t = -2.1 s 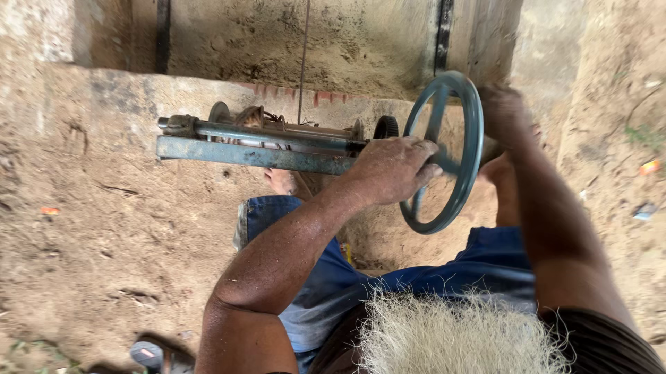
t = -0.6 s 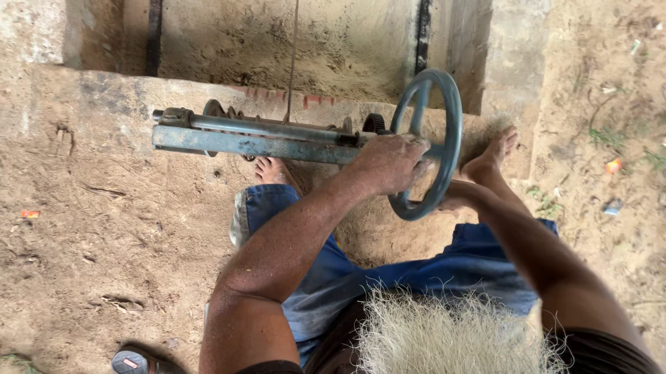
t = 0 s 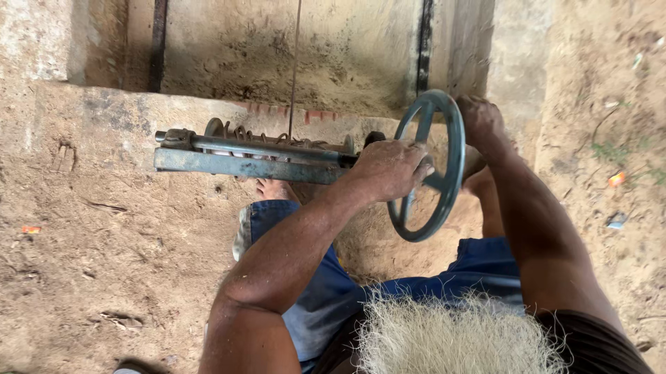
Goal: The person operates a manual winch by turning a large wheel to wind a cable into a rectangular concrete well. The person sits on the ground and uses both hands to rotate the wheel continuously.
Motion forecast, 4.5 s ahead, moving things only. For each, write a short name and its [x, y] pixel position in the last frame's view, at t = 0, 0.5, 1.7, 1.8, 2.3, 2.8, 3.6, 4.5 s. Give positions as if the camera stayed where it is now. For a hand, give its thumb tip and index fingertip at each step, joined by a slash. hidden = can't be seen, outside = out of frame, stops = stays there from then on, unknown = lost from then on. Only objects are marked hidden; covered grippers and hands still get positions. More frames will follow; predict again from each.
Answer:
blue metal winch handwheel: [427, 166] [431, 167] [425, 158] [426, 162] [431, 162] [439, 165] [423, 152] [410, 148]
left hand: [431, 173]/[421, 166] [439, 177]/[432, 157] [431, 168]/[419, 159] [434, 168]/[422, 153] [438, 148]/[424, 136] [417, 139]/[404, 125] [425, 187]/[408, 155] [410, 132]/[401, 126]
right hand: [447, 114]/[456, 111] [475, 170]/[484, 164] [403, 190]/[408, 187] [409, 172]/[414, 171] [449, 101]/[451, 89] [436, 198]/[447, 178] [447, 140]/[466, 123] [384, 202]/[385, 195]

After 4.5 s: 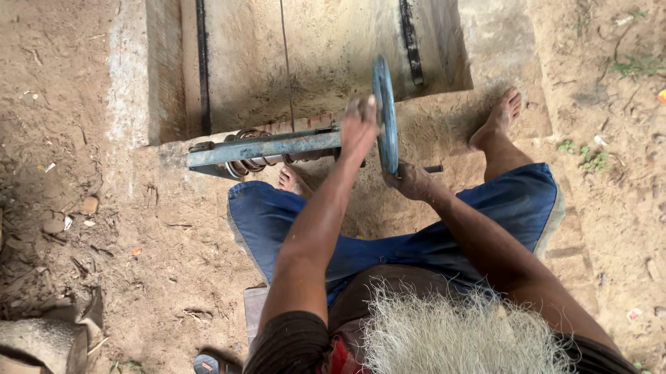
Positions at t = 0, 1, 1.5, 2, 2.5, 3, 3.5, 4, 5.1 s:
left hand: [371, 101]/[369, 102] [400, 184]/[396, 170] [379, 188]/[377, 185] [364, 135]/[367, 133] [392, 75]/[380, 81] [404, 143]/[393, 138] [363, 139]/[362, 135] [397, 121]/[387, 128] [388, 79]/[376, 86]
right hand: [386, 174]/[389, 170] [375, 83]/[396, 68] [381, 117]/[381, 108] [374, 127]/[383, 114] [378, 186]/[383, 178] [428, 93]/[427, 93] [378, 169]/[377, 138] [398, 140]/[401, 134] [383, 183]/[380, 145]

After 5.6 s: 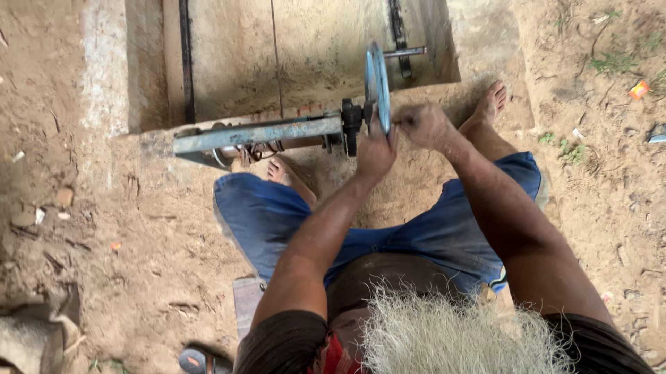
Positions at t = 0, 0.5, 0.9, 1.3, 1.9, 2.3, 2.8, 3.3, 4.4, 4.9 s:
left hand: [396, 127]/[377, 107] [391, 167]/[371, 145] [380, 178]/[377, 169] [362, 89]/[359, 90] [392, 123]/[372, 108] [383, 178]/[375, 168] [360, 78]/[360, 84] [387, 97]/[378, 104] [390, 170]/[382, 158] [363, 74]/[362, 73]
right hand: [399, 120]/[395, 122] [368, 90]/[380, 95] [369, 120]/[376, 131] [373, 160]/[378, 166] [401, 164]/[405, 162] [374, 83]/[380, 72] [371, 164]/[377, 172] [398, 118]/[394, 123] [373, 116]/[384, 109] [375, 162]/[387, 142]

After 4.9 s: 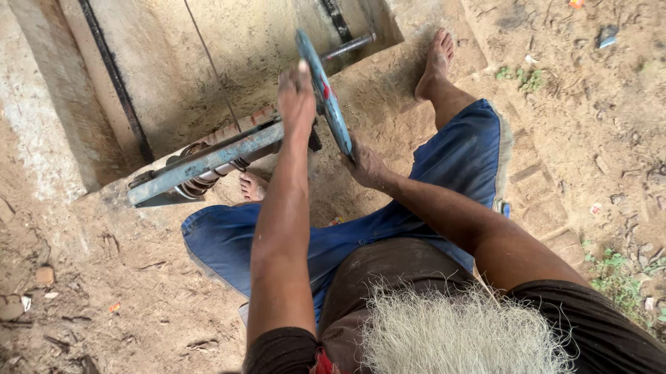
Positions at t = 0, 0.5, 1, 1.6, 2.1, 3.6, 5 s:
blue metal winch handwheel: [326, 96] [324, 98] [322, 93] [310, 81] [310, 94] [334, 87] [332, 96]
left hand: [300, 71]/[301, 69] [334, 90]/[315, 87] [347, 136]/[324, 116] [306, 135]/[313, 132] [279, 66]/[284, 69] [313, 93]/[317, 92] [362, 156]/[348, 136]
right hand: [340, 156]/[347, 132] [357, 161]/[351, 155] [299, 66]/[312, 71] [304, 111]/[314, 96] [323, 154]/[331, 143] [346, 153]/[355, 144] [340, 55]/[360, 62]

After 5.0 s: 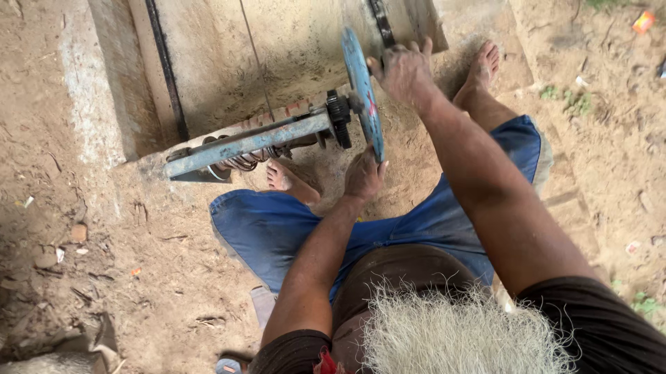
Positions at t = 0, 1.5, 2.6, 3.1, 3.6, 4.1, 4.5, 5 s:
left hand: [386, 160]/[374, 138] [388, 157]/[369, 140] [347, 47]/[343, 44] [376, 74]/[366, 79] [391, 133]/[382, 130] [360, 134]/[360, 135] [362, 61]/[349, 68] [385, 123]/[369, 115]
right hand: [377, 56]/[396, 65] [475, 252]/[489, 247] [364, 140]/[369, 146] [383, 155]/[380, 148] [344, 47]/[361, 35] [361, 105]/[369, 96] [366, 160]/[376, 149] [380, 69]/[389, 75]

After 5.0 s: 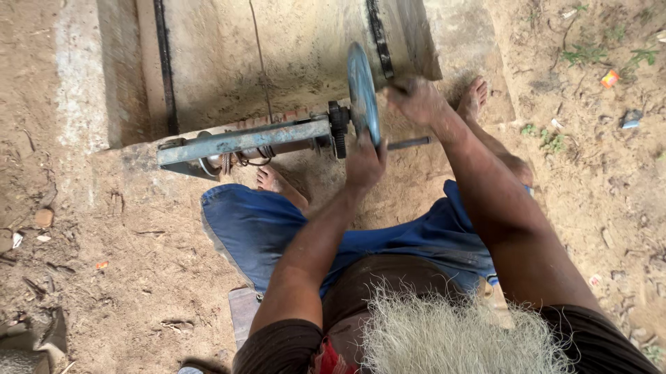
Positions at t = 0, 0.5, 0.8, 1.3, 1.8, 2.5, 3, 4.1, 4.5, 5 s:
left hand: [386, 141]/[371, 131] [361, 158]/[361, 146] [358, 92]/[350, 85] [387, 132]/[365, 118] [371, 172]/[372, 169] [387, 76]/[382, 82] [391, 144]/[380, 136] [383, 87]/[361, 83] [387, 126]/[365, 112] [365, 166]/[366, 166]
right hand: [388, 90]/[394, 97] [371, 123]/[373, 119] [366, 162]/[378, 174] [386, 103]/[384, 106] [362, 109]/[365, 102] [366, 170]/[372, 167] [390, 87]/[390, 75] [374, 158]/[374, 137] [386, 78]/[382, 81] [361, 108]/[362, 104]

